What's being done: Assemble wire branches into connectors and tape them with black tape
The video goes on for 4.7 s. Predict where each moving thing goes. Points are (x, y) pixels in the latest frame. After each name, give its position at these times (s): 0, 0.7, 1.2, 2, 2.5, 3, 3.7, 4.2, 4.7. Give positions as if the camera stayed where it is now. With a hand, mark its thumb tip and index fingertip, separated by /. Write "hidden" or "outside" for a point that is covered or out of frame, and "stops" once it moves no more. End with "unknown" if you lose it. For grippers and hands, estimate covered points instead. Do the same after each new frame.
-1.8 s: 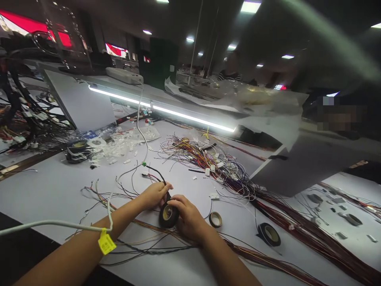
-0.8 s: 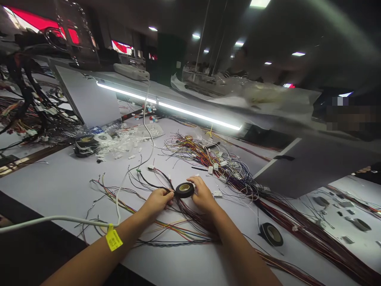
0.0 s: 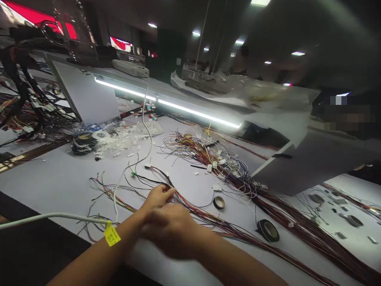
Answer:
multicolored wire harness: (177, 196) (171, 200) (172, 196) (181, 203) (182, 205) (178, 204) (174, 205) (159, 204) (158, 199)
left hand: (176, 188)/(172, 193) (164, 196)/(167, 195) (137, 165)/(139, 165) (152, 236)/(166, 229) (180, 226)/(187, 223) (141, 249)/(152, 225) (75, 201)/(64, 173) (82, 212)/(83, 218) (66, 207)/(66, 210)
right hand: (152, 233)/(150, 233) (169, 188)/(171, 183) (169, 197)/(163, 190) (215, 198)/(216, 189) (220, 186)/(225, 183) (203, 215)/(202, 199) (155, 248)/(146, 237) (139, 234)/(130, 227) (126, 191)/(126, 192)

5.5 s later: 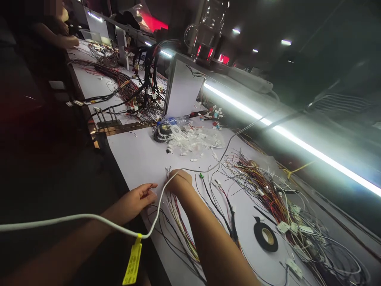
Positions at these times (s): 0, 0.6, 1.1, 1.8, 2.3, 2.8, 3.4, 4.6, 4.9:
multicolored wire harness: (234, 240) (237, 243) (221, 245) (241, 256) (244, 255) (235, 249) (255, 262) (207, 242) (197, 227)
left hand: (157, 195)/(159, 187) (176, 172)/(179, 173) (169, 173)/(170, 171) (166, 173)/(171, 173) (160, 171)/(164, 171) (182, 204)/(181, 203) (232, 209)/(228, 214) (174, 159)/(177, 163) (172, 155)/(178, 162)
right hand: (164, 181)/(167, 178) (173, 185)/(167, 179) (204, 190)/(204, 182) (186, 211)/(182, 215) (213, 260)/(206, 241) (231, 213)/(227, 212) (265, 224)/(259, 221) (189, 196)/(188, 185) (168, 175)/(163, 179)

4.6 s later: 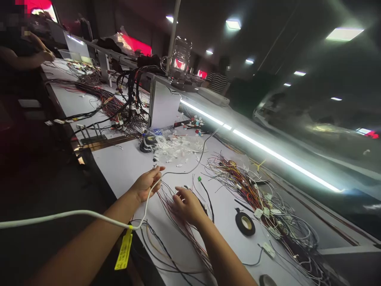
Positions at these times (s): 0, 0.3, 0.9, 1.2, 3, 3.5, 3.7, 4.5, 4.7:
multicolored wire harness: (193, 234) (183, 223) (184, 224) (182, 218) (207, 225) (207, 230) (209, 224) (207, 218) (207, 224)
left hand: (160, 165)/(163, 168) (158, 162)/(164, 168) (158, 159)/(158, 159) (153, 160)/(156, 160) (163, 158)/(162, 158) (162, 159)/(161, 156) unknown
right hand: (175, 196)/(175, 187) (156, 180)/(151, 184) (155, 169)/(152, 172) (154, 168)/(151, 172) (228, 186)/(223, 186) (226, 187)/(222, 187) (226, 185)/(219, 184) (209, 192)/(208, 192) (209, 192)/(208, 191)

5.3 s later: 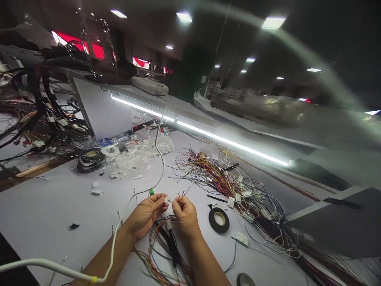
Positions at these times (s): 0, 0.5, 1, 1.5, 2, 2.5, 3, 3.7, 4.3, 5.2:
left hand: (165, 199)/(166, 196) (167, 201)/(168, 198) (168, 201)/(169, 199) (170, 202)/(171, 208) (166, 199)/(169, 201) (165, 201)/(166, 197) (168, 202)/(169, 200) (168, 203)/(169, 201) (169, 203)/(169, 201) (165, 202)/(167, 196)
right hand: (173, 202)/(174, 206) (172, 203)/(171, 206) (169, 203)/(169, 207) (171, 205)/(169, 207) (170, 204)/(168, 207) (172, 208)/(173, 211) (172, 213)/(172, 214) (172, 207)/(172, 210) (170, 207)/(169, 210) (173, 204)/(172, 208)

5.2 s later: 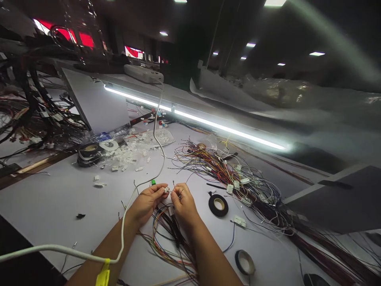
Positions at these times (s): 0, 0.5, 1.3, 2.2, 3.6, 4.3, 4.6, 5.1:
small white connector: (167, 190) (170, 191) (171, 192) (168, 192) (176, 199) (168, 192) (168, 190) (170, 189)
left hand: (166, 191)/(167, 186) (169, 193)/(172, 189) (171, 193)/(172, 191) (168, 190)/(170, 194) (177, 202)/(177, 196) (170, 189)/(169, 189) (171, 191)/(170, 189) (168, 192)/(169, 184)
right hand: (174, 193)/(173, 196) (173, 194)/(175, 200) (171, 195)/(171, 200) (171, 194)/(168, 191) (172, 196)/(172, 183) (172, 192)/(169, 189) (170, 192)/(169, 189) (174, 193)/(172, 193)

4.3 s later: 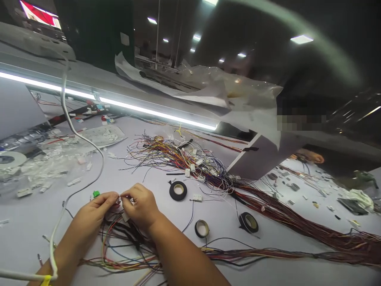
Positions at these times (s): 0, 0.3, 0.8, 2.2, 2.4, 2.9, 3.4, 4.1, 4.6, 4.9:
multicolored wire harness: (131, 237) (134, 236) (136, 237) (125, 248) (121, 250) (109, 266) (105, 283) (110, 271) outside outside
small white connector: (119, 199) (117, 198) (121, 195) (115, 198) (65, 194) outside outside outside outside (27, 285)
left hand: (119, 196)/(121, 195) (120, 197)/(121, 195) (118, 200)/(118, 190) (111, 197)/(115, 192) (67, 194)/(68, 192) outside outside outside outside outside/(41, 270)
right hand: (124, 198)/(119, 197) (122, 199)/(121, 196) (126, 198)/(125, 199) (122, 201)/(123, 201) (130, 190)/(131, 186) (103, 244)/(109, 246) (104, 251)/(103, 254) (103, 241)/(102, 245) (96, 190)/(99, 184) (26, 280)/outside

